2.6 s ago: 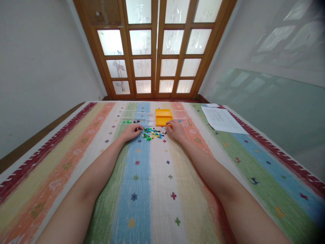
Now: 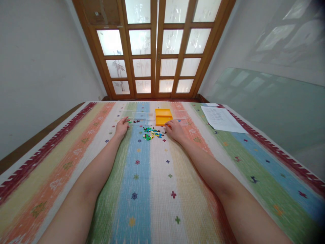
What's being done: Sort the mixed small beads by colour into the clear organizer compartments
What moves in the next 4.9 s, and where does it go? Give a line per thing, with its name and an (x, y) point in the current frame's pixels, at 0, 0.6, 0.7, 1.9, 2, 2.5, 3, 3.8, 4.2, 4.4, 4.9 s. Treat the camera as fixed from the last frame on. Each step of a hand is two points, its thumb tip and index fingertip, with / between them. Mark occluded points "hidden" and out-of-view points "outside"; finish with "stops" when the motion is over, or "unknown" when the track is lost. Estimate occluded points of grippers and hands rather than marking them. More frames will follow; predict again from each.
small dark bead: hidden hidden (145, 133) (137, 123) (135, 121) hidden hidden hidden hidden hidden hidden
left hand: (129, 123)/(129, 117) (143, 134)/(146, 134) (144, 135)/(147, 135) (137, 124)/(138, 123) (136, 123)/(137, 121) (138, 127)/(140, 125) (140, 131)/(142, 131) (125, 121)/(126, 117) (148, 134)/(149, 129) (153, 140)/(154, 132) (146, 133)/(147, 129)

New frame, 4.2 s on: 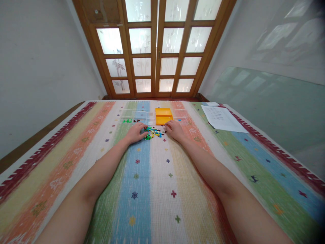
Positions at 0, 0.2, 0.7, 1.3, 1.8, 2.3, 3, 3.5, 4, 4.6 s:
left hand: (148, 133)/(149, 128) (154, 140)/(155, 131) (147, 132)/(147, 128) (149, 133)/(149, 131) (153, 137)/(154, 137) (153, 137)/(156, 136) (151, 136)/(152, 138) (151, 136)/(151, 138) (151, 136)/(153, 137) (149, 134)/(152, 135)
right hand: (166, 126)/(165, 127) (166, 126)/(165, 127) (163, 128)/(161, 128) (157, 135)/(158, 127) (160, 135)/(159, 129) (163, 130)/(161, 128) (168, 132)/(163, 130) (167, 132)/(164, 131) stops

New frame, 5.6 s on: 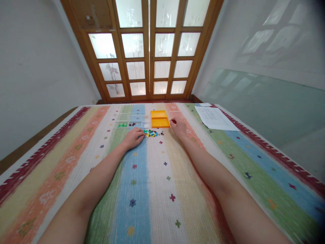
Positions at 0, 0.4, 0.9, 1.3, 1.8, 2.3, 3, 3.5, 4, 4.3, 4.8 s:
left hand: (143, 136)/(146, 137) (143, 136)/(146, 137) (143, 136)/(146, 137) (143, 136)/(146, 137) (143, 136)/(146, 137) (144, 136)/(146, 137) (143, 135)/(145, 136) (138, 132)/(140, 133) (142, 136)/(144, 136) stops
right hand: (171, 122)/(170, 122) (176, 120)/(174, 120) (174, 121)/(172, 120) (167, 126)/(164, 125) (162, 131)/(161, 132) (171, 122)/(169, 122) (164, 130)/(162, 131) (158, 133)/(156, 132) stops

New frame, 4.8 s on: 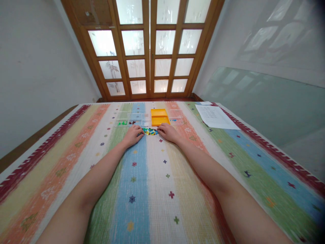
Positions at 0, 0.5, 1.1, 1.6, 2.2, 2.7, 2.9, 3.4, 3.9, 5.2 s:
small green bead: hidden hidden hidden hidden (135, 133) (136, 131) (131, 126) (120, 121) (121, 121) hidden
left hand: (143, 135)/(144, 135) (138, 128)/(139, 128) (130, 124)/(131, 120) (134, 133)/(136, 132) (135, 137)/(137, 136) (136, 133)/(136, 134) (132, 128)/(132, 127) (120, 121)/(120, 120) (121, 122)/(121, 120) (136, 135)/(137, 134)

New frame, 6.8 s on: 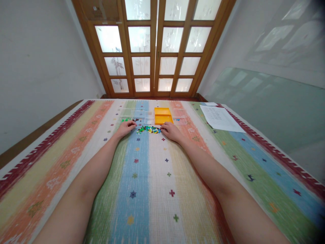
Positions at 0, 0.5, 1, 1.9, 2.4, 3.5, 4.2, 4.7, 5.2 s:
small green bead: hidden hidden (139, 130) (141, 132) (141, 132) (120, 119) (122, 119) hidden hidden
left hand: (136, 127)/(137, 127) (136, 133)/(139, 133) (138, 133)/(140, 133) (141, 136)/(141, 134) (142, 136)/(142, 135) (120, 120)/(120, 118) (120, 120)/(121, 117) (133, 128)/(135, 128) (138, 134)/(140, 133)

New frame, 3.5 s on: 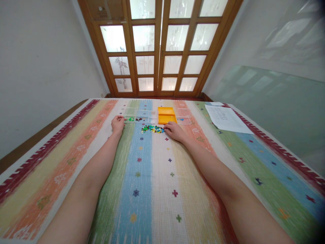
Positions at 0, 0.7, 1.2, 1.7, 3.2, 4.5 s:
left hand: (124, 119)/(124, 117) (124, 119)/(125, 116) (137, 127)/(139, 127) (141, 133)/(143, 132) (143, 131)/(143, 130) (153, 132)/(154, 133)
right hand: (165, 129)/(163, 130) (165, 129)/(163, 130) (165, 129)/(163, 130) (165, 129)/(163, 130) (165, 129)/(163, 130) (172, 121)/(171, 123)

